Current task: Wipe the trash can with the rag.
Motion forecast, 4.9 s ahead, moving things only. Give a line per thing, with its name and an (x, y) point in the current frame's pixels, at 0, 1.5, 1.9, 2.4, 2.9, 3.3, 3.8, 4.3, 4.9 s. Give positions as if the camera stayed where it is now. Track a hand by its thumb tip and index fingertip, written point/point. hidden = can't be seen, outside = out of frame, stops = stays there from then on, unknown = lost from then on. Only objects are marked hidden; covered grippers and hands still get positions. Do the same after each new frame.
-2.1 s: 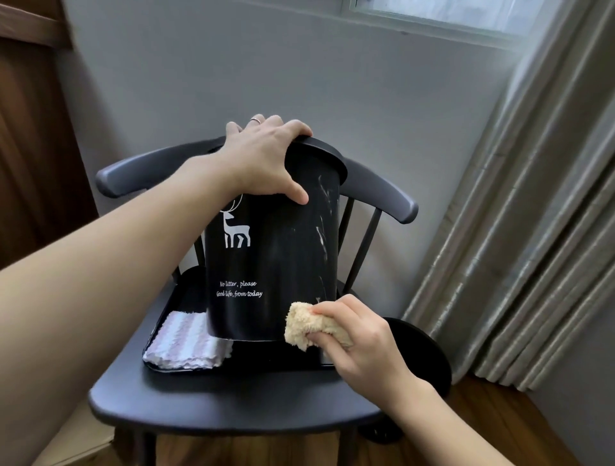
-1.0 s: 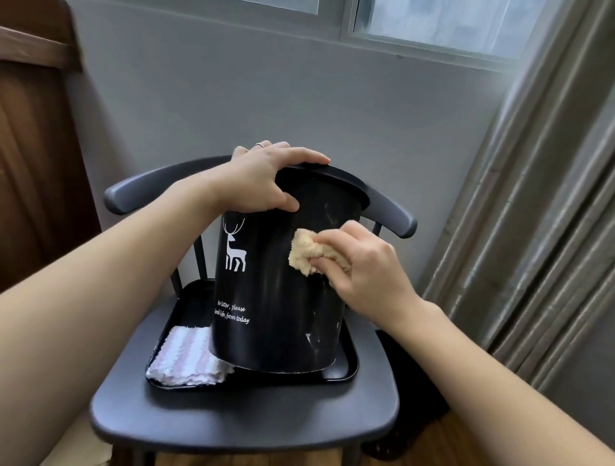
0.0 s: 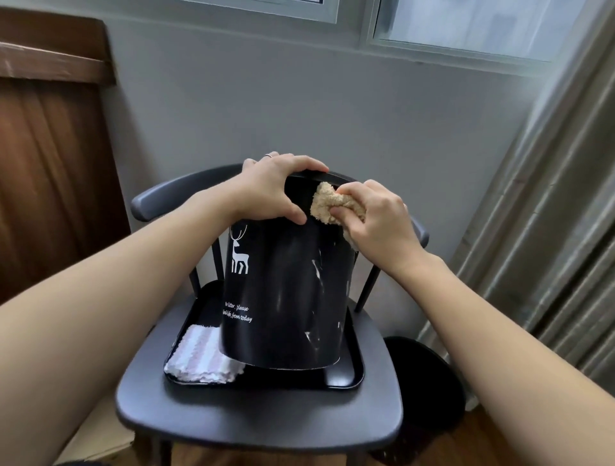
beige rag: (332, 204) (322, 224) (330, 219) (320, 240) (316, 250) (323, 231) (316, 271) (316, 294) (311, 298)
left hand: (305, 220)/(328, 167) (299, 214)/(324, 163) (299, 214)/(325, 163) (300, 211)/(326, 164) stops
right hand: (333, 207)/(336, 192) (328, 227)/(329, 215) (335, 224)/(337, 210) (325, 243)/(326, 231) (321, 254)/(323, 241) (328, 235)/(328, 221) (324, 273)/(323, 260) (323, 296)/(324, 281) (317, 300)/(320, 285)

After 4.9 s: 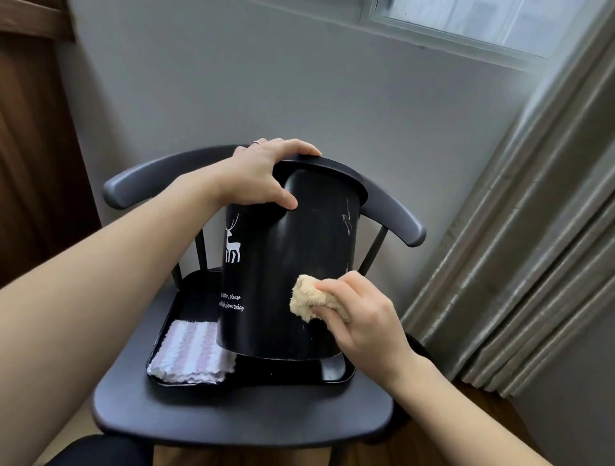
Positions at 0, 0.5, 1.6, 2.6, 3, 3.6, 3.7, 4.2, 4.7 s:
beige rag: (311, 298) (330, 242) (340, 237) (320, 244) (324, 210) (317, 221) (306, 250) (294, 304) (294, 341)
right hand: (317, 300)/(320, 284) (338, 247)/(348, 236) (339, 236)/(350, 229) (330, 245)/(334, 234) (329, 221)/(336, 196) (328, 222)/(331, 218) (319, 246)/(321, 245) (304, 306)/(304, 296) (312, 329)/(305, 321)

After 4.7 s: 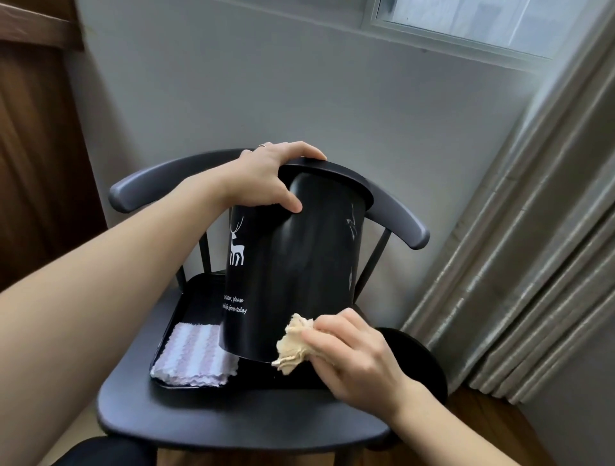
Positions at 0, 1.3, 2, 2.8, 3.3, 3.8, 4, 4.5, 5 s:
black trash can with deer print: (292, 264) (294, 268) (299, 269) (297, 276) stops
beige rag: (296, 344) (324, 310) (316, 307) (346, 211) (369, 225) (370, 231) (366, 226) (366, 222) (360, 211)
left hand: (298, 206)/(326, 156) (331, 214)/(341, 163) (319, 212)/(342, 161) (319, 214)/(345, 163) (321, 214)/(346, 164) (322, 214)/(344, 163) (316, 211)/(338, 160) (319, 213)/(344, 162) (318, 215)/(345, 163)
right hand: (314, 332)/(308, 324) (330, 317)/(328, 306) (333, 300)/(325, 302) (352, 216)/(357, 199) (365, 237)/(377, 223) (354, 239)/(369, 228) (357, 233)/(369, 224) (363, 221)/(370, 209) (361, 219)/(370, 196)

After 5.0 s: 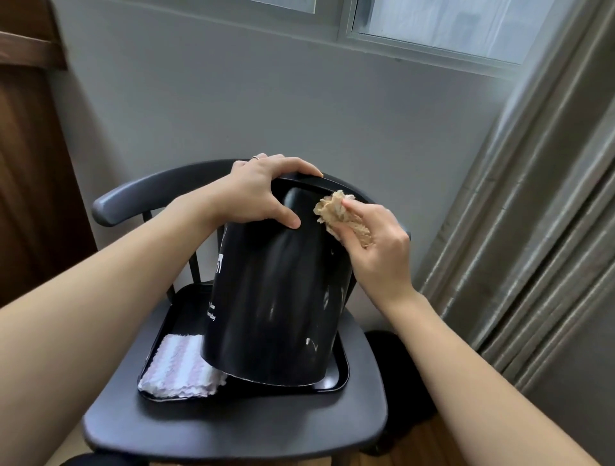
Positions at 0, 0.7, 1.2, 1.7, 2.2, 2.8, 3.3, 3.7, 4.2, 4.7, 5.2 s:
beige rag: (339, 216) (332, 222) (318, 239) (314, 239) (309, 273) (318, 255) (315, 263) (301, 316) (298, 329) (298, 334) (294, 350)
right hand: (341, 224)/(348, 201) (332, 235)/(339, 210) (335, 245)/(331, 229) (332, 243)/(327, 229) (327, 274)/(324, 262) (325, 264)/(329, 248) (323, 271)/(327, 253) (315, 315)/(315, 298) (312, 326)/(310, 312) (314, 329)/(310, 317) (310, 346)/(306, 336)

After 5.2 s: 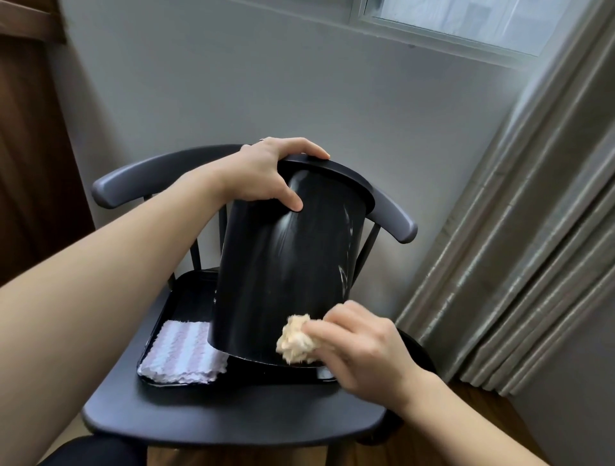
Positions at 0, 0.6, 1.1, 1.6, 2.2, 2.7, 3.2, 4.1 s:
beige rag: (298, 339) (310, 329) (307, 350) (323, 227) (334, 199) (339, 199) (339, 199) (325, 203)
left hand: (301, 209)/(332, 158) (305, 189)/(319, 159) (319, 208)/(335, 153) (305, 204)/(331, 157) (305, 207)/(335, 158) (297, 198)/(329, 158) (310, 210)/(338, 156) (307, 210)/(335, 157)
right hand: (315, 336)/(310, 326) (317, 334)/(318, 314) (314, 357)/(312, 334) (328, 234)/(333, 213) (337, 202)/(341, 182) (341, 205)/(344, 185) (343, 203)/(345, 183) (335, 204)/(332, 185)

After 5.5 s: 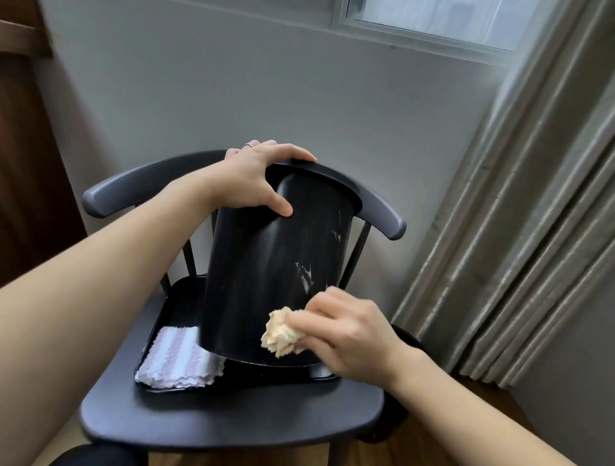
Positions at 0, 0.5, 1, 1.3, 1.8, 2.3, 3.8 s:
beige rag: (283, 332) (289, 356) (288, 358) (307, 266) (309, 255) (311, 239) (283, 334)
right hand: (300, 328)/(293, 321) (305, 353)/(297, 342) (305, 350)/(299, 341) (315, 272)/(319, 255) (318, 260)/(319, 243) (319, 243)/(322, 226) (298, 328)/(296, 315)

